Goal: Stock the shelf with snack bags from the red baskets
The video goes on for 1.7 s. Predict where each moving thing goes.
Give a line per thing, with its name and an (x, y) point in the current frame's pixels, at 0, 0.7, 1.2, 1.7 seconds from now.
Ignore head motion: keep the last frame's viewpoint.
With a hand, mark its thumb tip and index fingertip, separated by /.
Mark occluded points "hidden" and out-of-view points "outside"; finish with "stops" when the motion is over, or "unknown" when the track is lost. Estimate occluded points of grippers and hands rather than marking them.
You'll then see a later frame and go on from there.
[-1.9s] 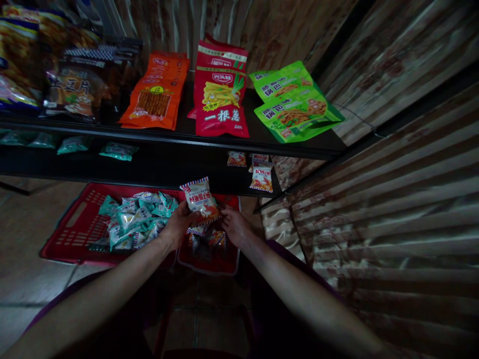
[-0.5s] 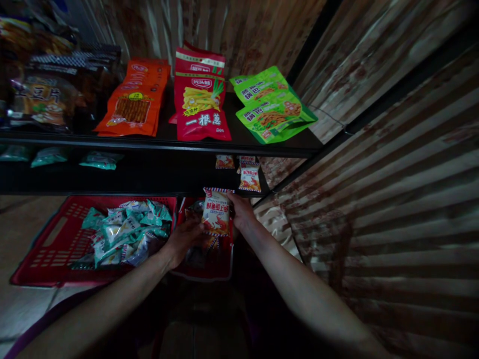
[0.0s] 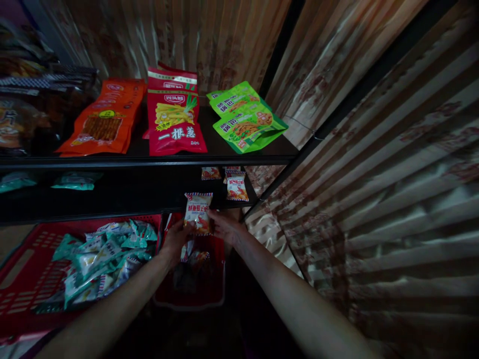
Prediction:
small white and orange snack bag with striped edges: (198, 213) (212, 178) stops
left hand: (198, 221)/(197, 220) (211, 182)/(210, 180) (212, 185)/(211, 185) (212, 187)/(210, 188)
right hand: (206, 209)/(207, 211) (217, 190)/(220, 181) (218, 192)/(219, 183) (220, 192)/(221, 184)

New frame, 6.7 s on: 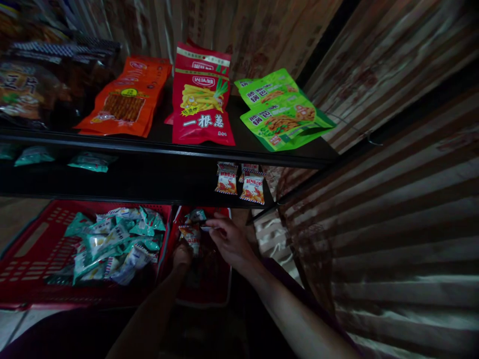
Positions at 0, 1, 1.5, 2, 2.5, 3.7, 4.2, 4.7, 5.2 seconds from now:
small white and orange snack bag with striped edges: (190, 237) (198, 218) (186, 241) (186, 227) (201, 236) (199, 241) (201, 233) (191, 224) (183, 214)
left hand: (190, 248)/(189, 244) (175, 217)/(175, 218) (171, 219)/(170, 224) (164, 217)/(161, 221) (187, 260)/(189, 250) (191, 271)/(189, 257) (190, 267)/(190, 252) (184, 252)/(183, 241) (183, 245)/(180, 233)
right hand: (211, 231)/(204, 225) (205, 234)/(204, 215) (199, 248)/(196, 226) (206, 236)/(210, 231) (223, 215)/(221, 215) (221, 208)/(218, 209) (225, 210)/(223, 208) (217, 207)/(216, 208) (194, 238)/(194, 226)

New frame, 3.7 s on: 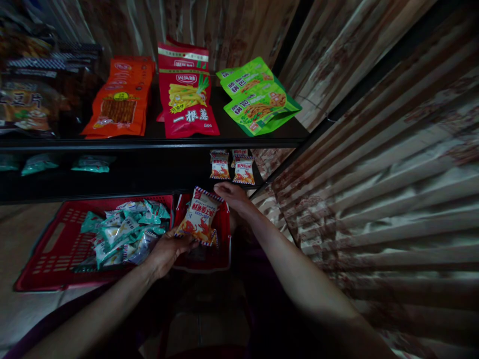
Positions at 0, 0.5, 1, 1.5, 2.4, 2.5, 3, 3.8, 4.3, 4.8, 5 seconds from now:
small white and orange snack bag with striped edges: (199, 216) (200, 210) (191, 203) (184, 196) (181, 193) (182, 193) (184, 191) (180, 198) (170, 206) (181, 200) (186, 196)
left hand: (195, 237)/(193, 229) (194, 234)/(193, 226) (188, 225)/(186, 217) (187, 220)/(183, 212) (179, 213)/(180, 211) (178, 212)/(180, 211) (178, 210)/(179, 211) (170, 203)/(173, 204) (167, 203)/(166, 203) (174, 201)/(176, 198) (168, 201)/(168, 200)
right hand: (215, 189)/(213, 190) (218, 190)/(217, 189) (211, 187)/(211, 190) (194, 213)/(194, 205) (195, 208)/(196, 200) (196, 206)/(196, 199) (198, 202)/(196, 197) (196, 206)/(194, 201) (193, 211)/(186, 200) (189, 217)/(186, 195) (196, 204)/(197, 195)

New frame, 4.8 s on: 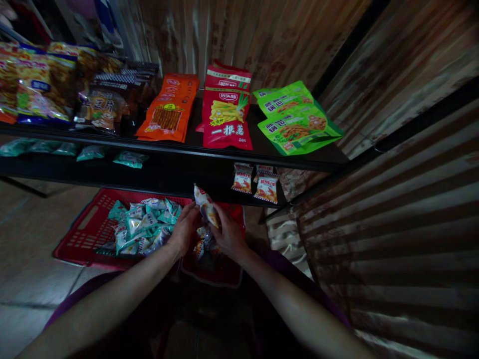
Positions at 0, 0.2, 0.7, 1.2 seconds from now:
small white and orange snack bag with striped edges: (206, 206) (210, 204) (196, 215) (192, 215)
left hand: (202, 206)/(201, 204) (195, 205)/(193, 204) (181, 194)/(179, 200) (176, 193)/(174, 202)
right hand: (211, 225)/(211, 203) (219, 214)/(219, 204) (210, 225)/(211, 220) (205, 233)/(206, 229)

